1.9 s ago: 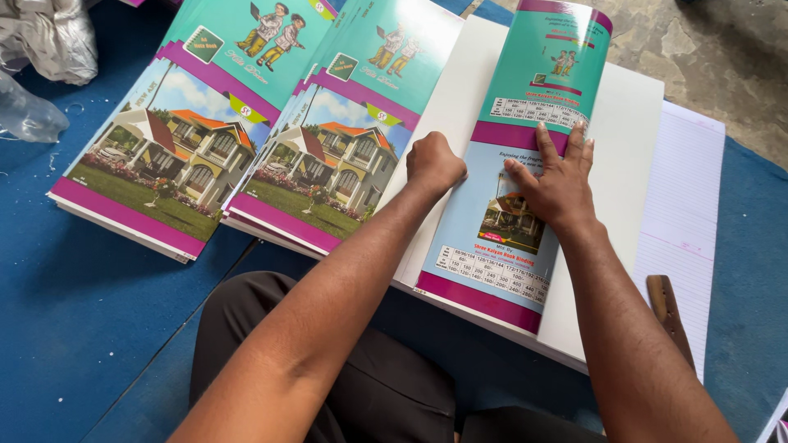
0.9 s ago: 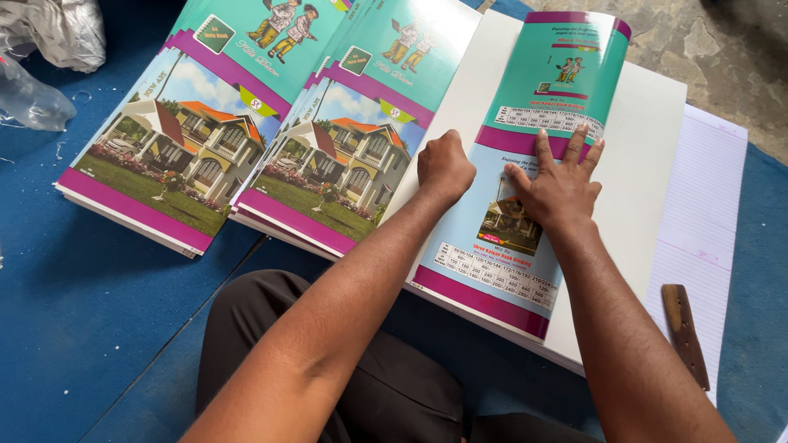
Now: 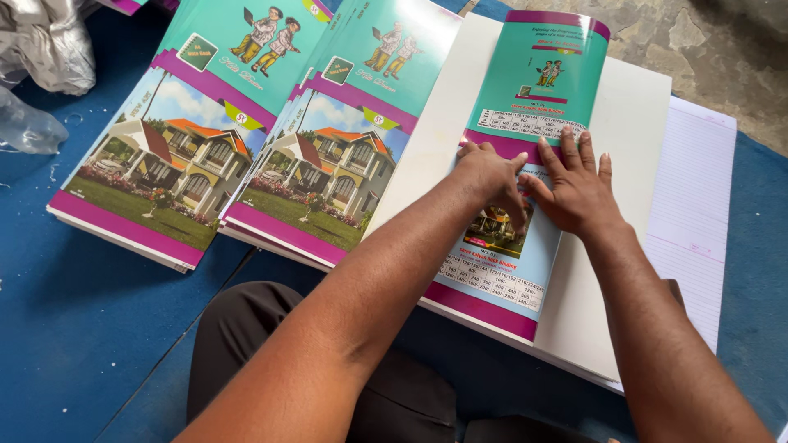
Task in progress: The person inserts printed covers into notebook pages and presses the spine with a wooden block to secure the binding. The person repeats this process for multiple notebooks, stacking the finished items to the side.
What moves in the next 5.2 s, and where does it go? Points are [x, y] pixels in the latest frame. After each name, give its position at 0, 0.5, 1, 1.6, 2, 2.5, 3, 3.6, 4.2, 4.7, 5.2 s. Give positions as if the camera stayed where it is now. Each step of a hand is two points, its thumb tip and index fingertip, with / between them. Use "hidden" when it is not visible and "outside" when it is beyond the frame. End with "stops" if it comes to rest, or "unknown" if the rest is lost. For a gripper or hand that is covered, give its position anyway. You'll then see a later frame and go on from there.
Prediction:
brown wooden block: [674, 293] [674, 293] [674, 293] [674, 293] [705, 348] [688, 263] [591, 238] [594, 158] [600, 102] [616, 64] [618, 54]
left hand: [508, 233]/[520, 155] [511, 244]/[523, 159] [512, 246]/[524, 160] [511, 251]/[522, 162] stops
right hand: [524, 181]/[542, 141] [523, 182]/[540, 147] [538, 184]/[548, 153] [675, 287]/[703, 267] [670, 344]/[688, 328] [660, 266]/[659, 242] [577, 250]/[566, 217] [591, 182]/[587, 150] [599, 131]/[601, 100] [611, 92]/[621, 65] [616, 80]/[619, 56]

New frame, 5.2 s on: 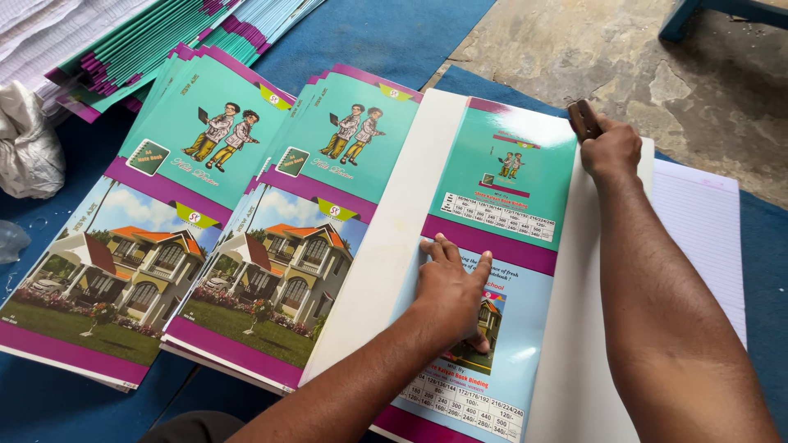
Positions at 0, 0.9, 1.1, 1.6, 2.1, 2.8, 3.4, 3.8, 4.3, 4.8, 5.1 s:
brown wooden block: [586, 122] [569, 250] [568, 296] outside outside outside outside outside stops
printed notebook cover sheet: [490, 251] [496, 254] [497, 258] [501, 274] [497, 279] [492, 273] [471, 267] [447, 254] [363, 222] [314, 205] [306, 208]
left hand: [483, 357]/[485, 249] [494, 350]/[474, 239] [494, 350]/[473, 239] [494, 353]/[473, 243] [492, 349]/[469, 247] [544, 372]/[522, 294] [498, 327]/[512, 272] [450, 290]/[453, 241] [302, 206]/[297, 183] [239, 223]/[236, 190] [225, 229]/[219, 197]
right hand: [592, 140]/[593, 114] [579, 250]/[568, 218] [575, 285]/[561, 251] [570, 403]/[543, 367] outside [683, 440]/[686, 387] [702, 429]/[715, 397] [616, 395]/[653, 378] [604, 400]/[628, 379] [604, 390]/[651, 373] [602, 384]/[661, 368]

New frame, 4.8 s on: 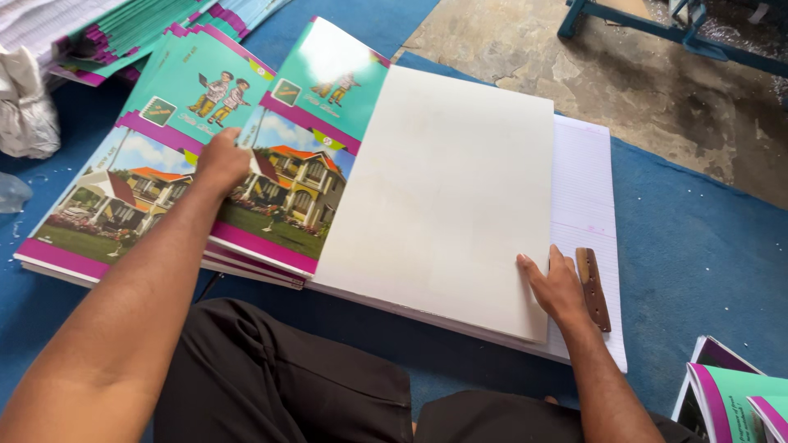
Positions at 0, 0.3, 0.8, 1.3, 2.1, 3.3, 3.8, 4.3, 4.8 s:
printed notebook cover sheet: [446, 197] [446, 197] [446, 197] [452, 192] [473, 198] [472, 194] [502, 170] [468, 158] [459, 164]
left hand: [245, 151]/[240, 128] [230, 160]/[223, 137] [248, 172]/[236, 141] [343, 175]/[329, 157] [372, 200]/[365, 186] [393, 207]/[396, 190] [415, 164]/[390, 174] [420, 167]/[378, 172] [416, 180]/[389, 188]
right hand: [522, 258]/[555, 251] [521, 256]/[561, 247] [518, 253]/[559, 238] [544, 240]/[555, 225] [578, 241]/[589, 228] [559, 194]/[572, 177] [483, 191]/[475, 163] [450, 171]/[441, 155] [459, 163]/[485, 128]

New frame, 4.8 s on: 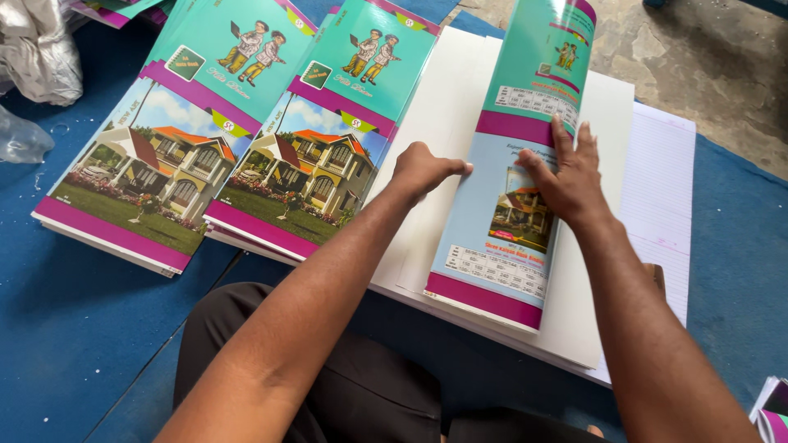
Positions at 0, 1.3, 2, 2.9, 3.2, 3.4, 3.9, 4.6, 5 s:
brown wooden block: [656, 281] [656, 281] [656, 281] [656, 281] [656, 281] [691, 320] [675, 242] [578, 222] [579, 155]
printed notebook cover sheet: [515, 154] [504, 166] [504, 162] [506, 161] [503, 165] stops
left hand: [468, 170]/[435, 176] [430, 168]/[434, 161] [475, 215]/[479, 183] [490, 231]/[475, 189] [488, 234]/[474, 191] [489, 234]/[476, 181] [489, 233]/[477, 173] [489, 235]/[477, 172] [489, 234]/[479, 162]
right hand: [521, 156]/[555, 117] [483, 167]/[517, 130] [487, 168]/[515, 137] [583, 197]/[585, 182] [642, 268]/[663, 251] [643, 304]/[663, 292] [628, 241]/[630, 229] [543, 232]/[538, 205] [555, 179]/[555, 152]

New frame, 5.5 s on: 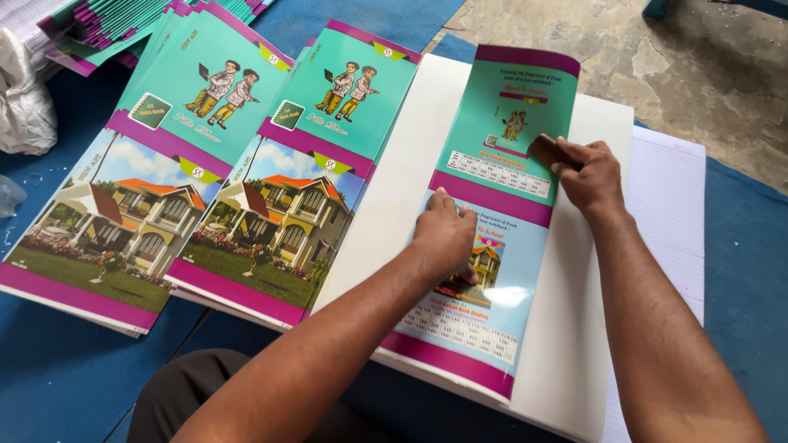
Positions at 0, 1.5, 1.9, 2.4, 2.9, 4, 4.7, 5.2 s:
brown wooden block: [555, 155] [568, 119] [553, 163] [545, 238] [533, 318] [570, 364] [655, 385] [652, 364]
printed notebook cover sheet: [489, 209] [487, 209] [489, 205] [492, 211] [492, 216] [485, 220] [478, 216] [464, 201]
left hand: [473, 287]/[463, 205] [472, 288]/[461, 203] [473, 285]/[463, 201] [478, 285]/[465, 201] [479, 281]/[461, 203] [510, 286]/[501, 250] [522, 287]/[523, 239] [496, 236]/[496, 233]
right hand: [556, 167]/[560, 140] [568, 136]/[575, 109] [554, 177]/[556, 152] [544, 251]/[540, 221] [536, 325]/[522, 299] [568, 366]/[554, 333] [651, 351]/[664, 325] [585, 326]/[614, 313]

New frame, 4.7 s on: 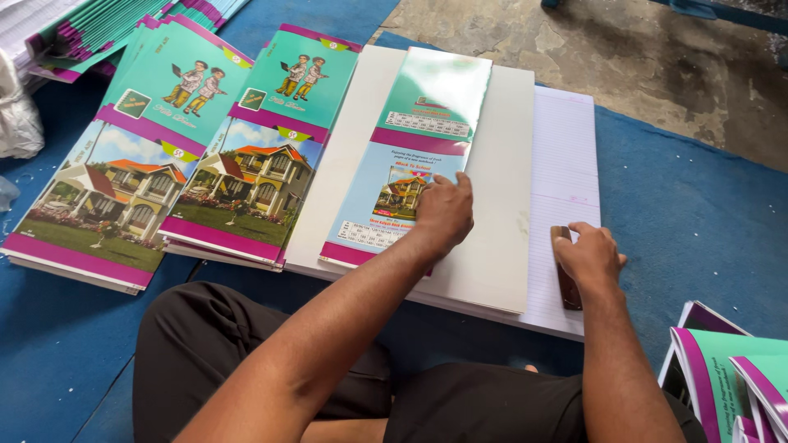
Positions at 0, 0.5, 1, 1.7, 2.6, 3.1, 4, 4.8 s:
brown wooden block: [566, 268] [539, 256] [510, 244] stops
printed notebook cover sheet: [417, 153] [401, 133] [359, 134] [287, 123] [278, 141] [276, 135] stops
printed notebook cover sheet: [492, 191] [492, 191] [492, 191] [492, 191] [492, 191] [428, 174] [462, 180] [438, 174]
left hand: [460, 207]/[456, 171] [430, 161]/[430, 160] [351, 107]/[352, 88] [231, 120]/[223, 99] [230, 152]/[230, 131] [320, 166]/[308, 153] [362, 188]/[355, 181] [376, 193]/[383, 180]
right hand: [563, 247]/[572, 228] [513, 236]/[537, 227] [511, 241]/[527, 231] [515, 238]/[533, 227] [497, 230]/[536, 220] [522, 216]/[527, 206] [575, 204]/[575, 191] [531, 190]/[524, 163]

